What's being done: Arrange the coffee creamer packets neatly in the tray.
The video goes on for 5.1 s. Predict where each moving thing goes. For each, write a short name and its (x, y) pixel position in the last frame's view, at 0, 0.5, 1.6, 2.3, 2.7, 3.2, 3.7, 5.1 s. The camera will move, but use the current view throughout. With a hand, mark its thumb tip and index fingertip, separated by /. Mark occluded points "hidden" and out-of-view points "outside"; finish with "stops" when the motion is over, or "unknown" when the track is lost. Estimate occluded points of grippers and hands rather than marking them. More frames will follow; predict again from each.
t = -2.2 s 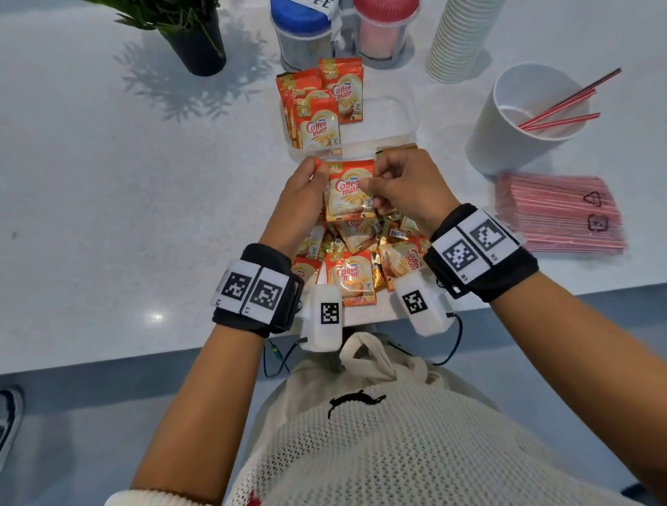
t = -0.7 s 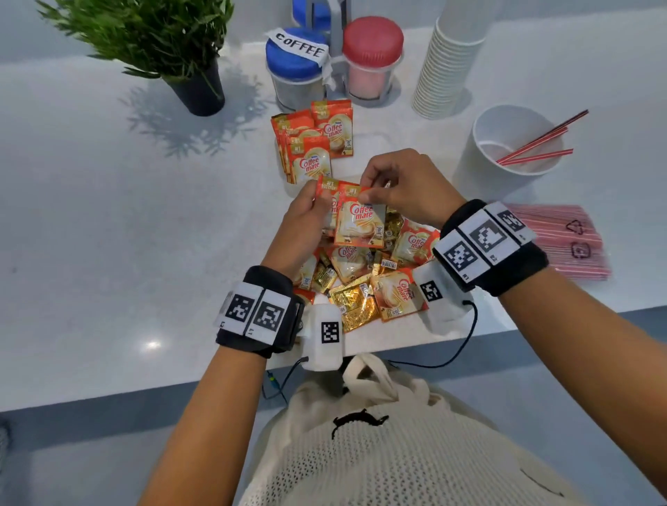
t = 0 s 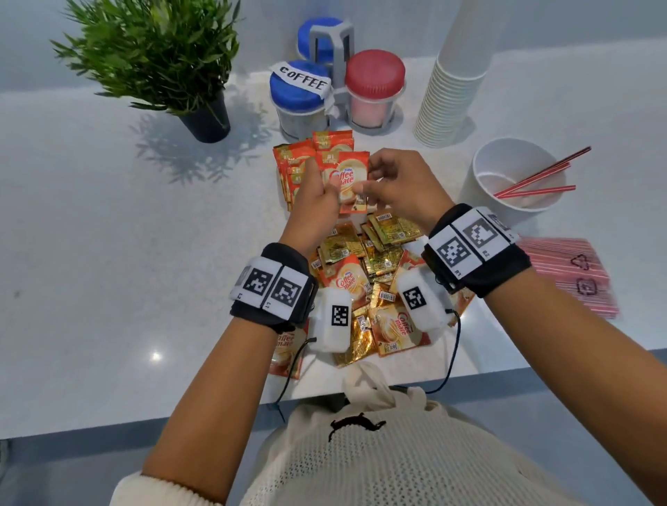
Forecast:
small stack of orange creamer packets: (345, 182) (359, 161) (347, 182) stops
orange and gold creamer packet: (349, 184) (359, 163) (347, 185) stops
orange and gold creamer packet: (349, 280) (349, 280) (349, 280) (349, 280) (352, 287) (358, 249) (350, 254) (321, 249)
orange and gold creamer packet: (396, 328) (396, 328) (396, 328) (396, 328) (396, 328) (396, 328) (394, 318) (321, 254)
left hand: (335, 171)/(322, 152) (338, 174)/(284, 140) (324, 168)/(279, 135) (326, 239)/(330, 242) (329, 262)/(340, 257) (363, 258)/(364, 251) (355, 260)/(358, 250) (327, 250)/(331, 241)
right hand: (349, 186)/(355, 175) (366, 169)/(371, 158) (355, 154)/(364, 132) (352, 304)/(342, 264) (354, 264)/(354, 263) (378, 268)/(391, 245) (393, 324)/(397, 299) (350, 277)/(358, 266)

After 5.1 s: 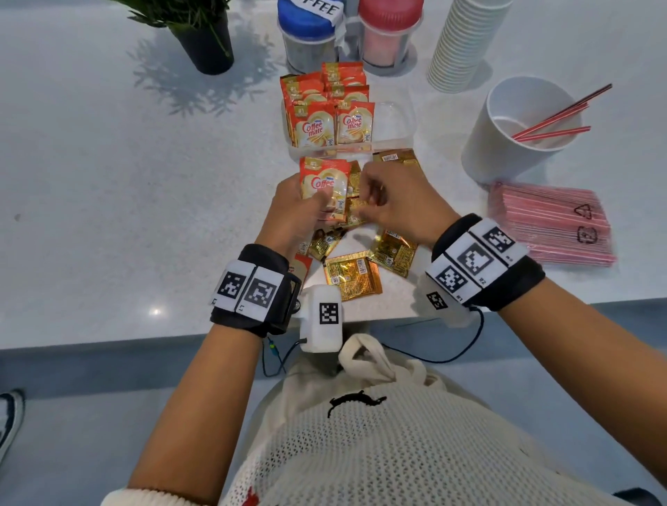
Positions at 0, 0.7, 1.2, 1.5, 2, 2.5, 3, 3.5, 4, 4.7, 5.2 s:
orange and gold creamer packet: (324, 186) (305, 170) (328, 150) (352, 144) (349, 109) (362, 119) (355, 128) hidden hidden hidden hidden
orange and gold creamer packet: (324, 189) (305, 172) (330, 154) (354, 146) (350, 110) (362, 120) (355, 129) hidden hidden hidden hidden
orange and gold creamer packet: (352, 275) (353, 210) (370, 161) (357, 147) (351, 108) (363, 116) (354, 123) stops
orange and gold creamer packet: hidden hidden hidden hidden hidden hidden hidden hidden hidden (288, 219) (242, 166)
left hand: (331, 183)/(335, 176) (311, 170)/(317, 163) (329, 142)/(331, 127) (356, 133)/(352, 124) (341, 97)/(339, 98) (330, 132)/(322, 91) (323, 143)/(313, 95) (325, 147)/(296, 92) (319, 126)/(298, 85) (268, 197)/(279, 203) (231, 160)/(236, 155)
right hand: (352, 212)/(361, 199) (345, 210)/(342, 198) (369, 150)/(366, 153) (358, 140)/(360, 150) (354, 110)/(358, 100) (369, 119)/(376, 113) (361, 123)/(361, 111) (352, 117)/(362, 73) (354, 103)/(357, 61) (289, 226)/(293, 200) (273, 239)/(287, 199)

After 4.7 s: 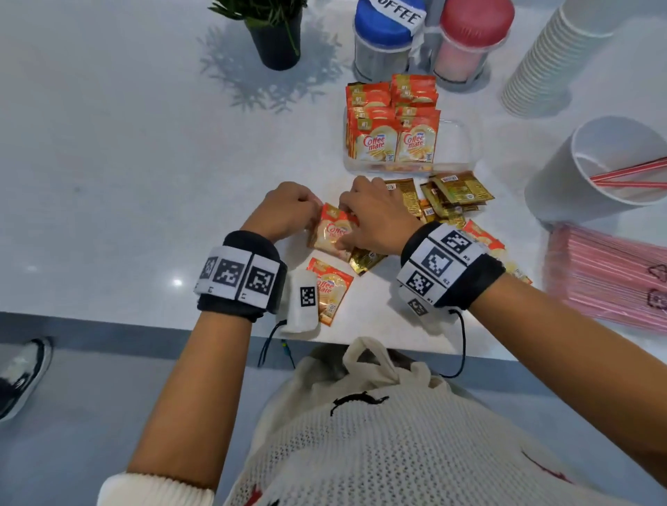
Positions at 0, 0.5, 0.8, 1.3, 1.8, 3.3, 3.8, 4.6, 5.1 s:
orange and gold creamer packet: (333, 231) (298, 172) (313, 170) (364, 162) (468, 174) (469, 115) (463, 102) (441, 118) (434, 124)
orange and gold creamer packet: (329, 289) (329, 289) (323, 287) (387, 182) (468, 177) (468, 117) (462, 103) (440, 120) (433, 127)
orange and gold creamer packet: (505, 276) (505, 276) (505, 276) (505, 276) (505, 276) (472, 116) (462, 103) (440, 121) (433, 128)
left hand: (317, 205)/(327, 213) (288, 165)/(293, 160) (304, 164)/(316, 157) (358, 153)/(375, 153) (461, 173)/(468, 167) (463, 108)/(459, 94) (421, 154)/(421, 101) (385, 153)/(403, 110) (385, 153)/(400, 101)
right hand: (334, 238)/(341, 212) (318, 252)/(339, 214) (319, 297)/(323, 264) (390, 179)/(403, 173) (494, 241)/(504, 220) (480, 120)/(495, 113) (483, 94)/(480, 89) (453, 113)/(456, 110) (457, 107)/(448, 110)

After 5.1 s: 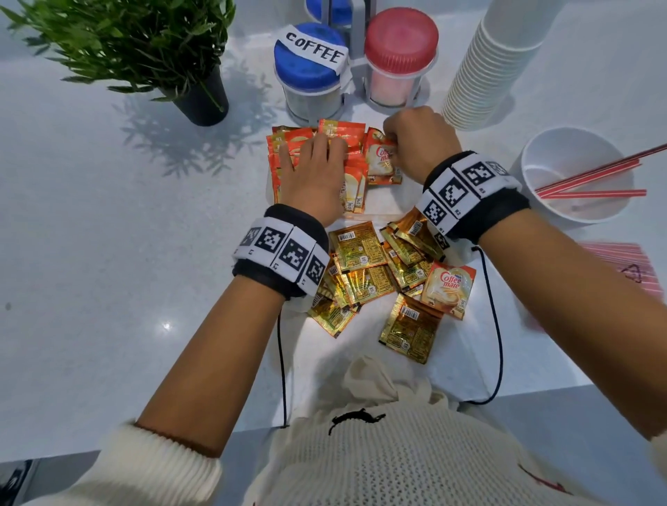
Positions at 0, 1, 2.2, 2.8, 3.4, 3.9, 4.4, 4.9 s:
pair of orange and gold creamer packets: (421, 232) (421, 232) (437, 223) (434, 199) (422, 194) (423, 202) (404, 147) (393, 171)
left hand: (337, 197)/(341, 142) (344, 199)/(351, 129) (405, 207)/(406, 193) (408, 188)/(404, 189) (384, 184)/(384, 163) (388, 188)/(399, 196) (404, 164)/(397, 132) (364, 174)/(356, 138)
right hand: (400, 138)/(392, 141) (387, 172)/(375, 110) (444, 222)/(440, 219) (449, 190)/(448, 188) (439, 179)/(446, 183) (415, 172)/(435, 172) (415, 136)/(411, 119) (404, 159)/(408, 142)

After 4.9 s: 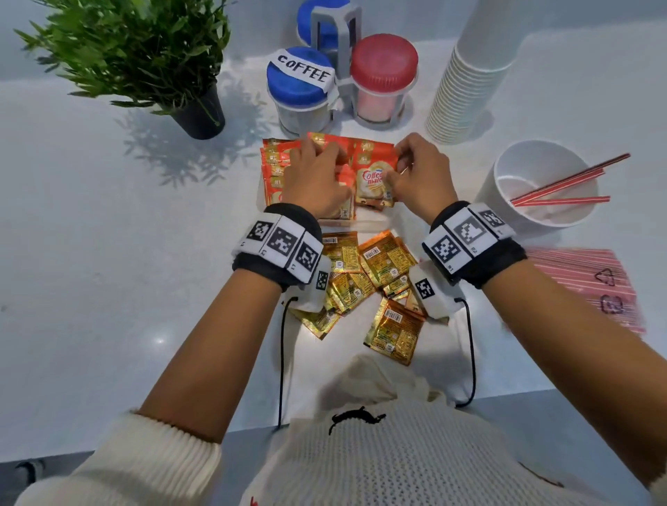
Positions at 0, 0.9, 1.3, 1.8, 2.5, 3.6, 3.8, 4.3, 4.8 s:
pair of orange and gold creamer packets: (386, 258) (386, 258) (386, 258) (337, 261) (355, 216) (398, 213) (389, 198) (388, 212) (377, 204)
left hand: (350, 183)/(342, 150) (352, 194)/(341, 153) (330, 160)/(325, 147) (306, 229)/(322, 223) (360, 216)/(359, 203) (381, 198)/(388, 192) (383, 197)/(376, 175) (393, 212)/(388, 191) (383, 207)/(382, 180)
right hand: (387, 170)/(391, 154) (379, 181)/(375, 133) (340, 207)/(334, 202) (350, 262)/(322, 244) (397, 211)/(382, 216) (409, 192)/(411, 191) (405, 176)/(418, 173) (388, 185)/(388, 178) (397, 175)/(393, 174)

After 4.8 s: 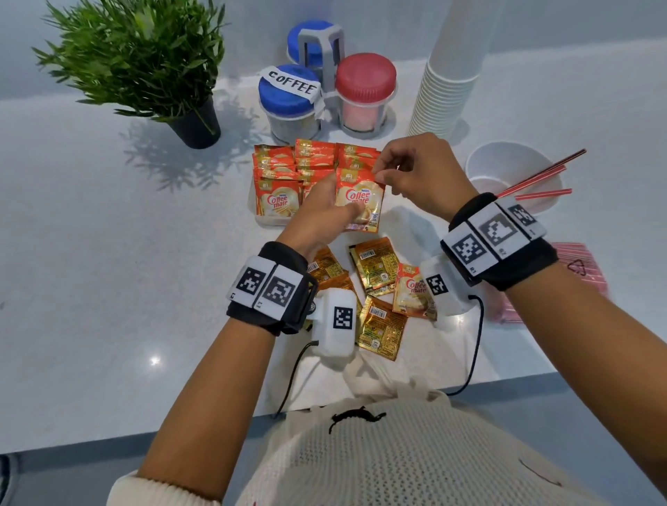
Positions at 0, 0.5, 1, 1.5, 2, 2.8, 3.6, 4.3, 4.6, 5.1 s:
pair of orange and gold creamer packets: (360, 200) (364, 150) (355, 192) (353, 183) (360, 184) (360, 184) (360, 184) (360, 184) (360, 184) hidden
orange and gold creamer packet: (374, 264) (374, 264) (374, 264) (374, 264) (374, 264) (372, 257) (372, 222) (337, 221) (336, 213) (343, 208)
orange and gold creamer packet: hidden hidden hidden hidden hidden hidden (381, 279) (380, 241) (364, 217) (369, 221)
left hand: (364, 203)/(364, 178) (338, 162)/(329, 142) (339, 196)/(329, 163) (341, 203)/(322, 147) (342, 207)/(325, 146) (351, 215)/(352, 215) (358, 213)/(360, 228) (330, 225)/(322, 212) (338, 212)/(341, 212) (354, 210)/(355, 194)
right hand: (377, 173)/(373, 172) (375, 156)/(380, 148) (368, 185)/(366, 183) (369, 180)/(363, 151) (356, 204)/(359, 137) (357, 263)/(390, 250) (385, 215)/(369, 193) (380, 233)/(376, 229) (385, 222)/(364, 200) (396, 206)/(394, 191)

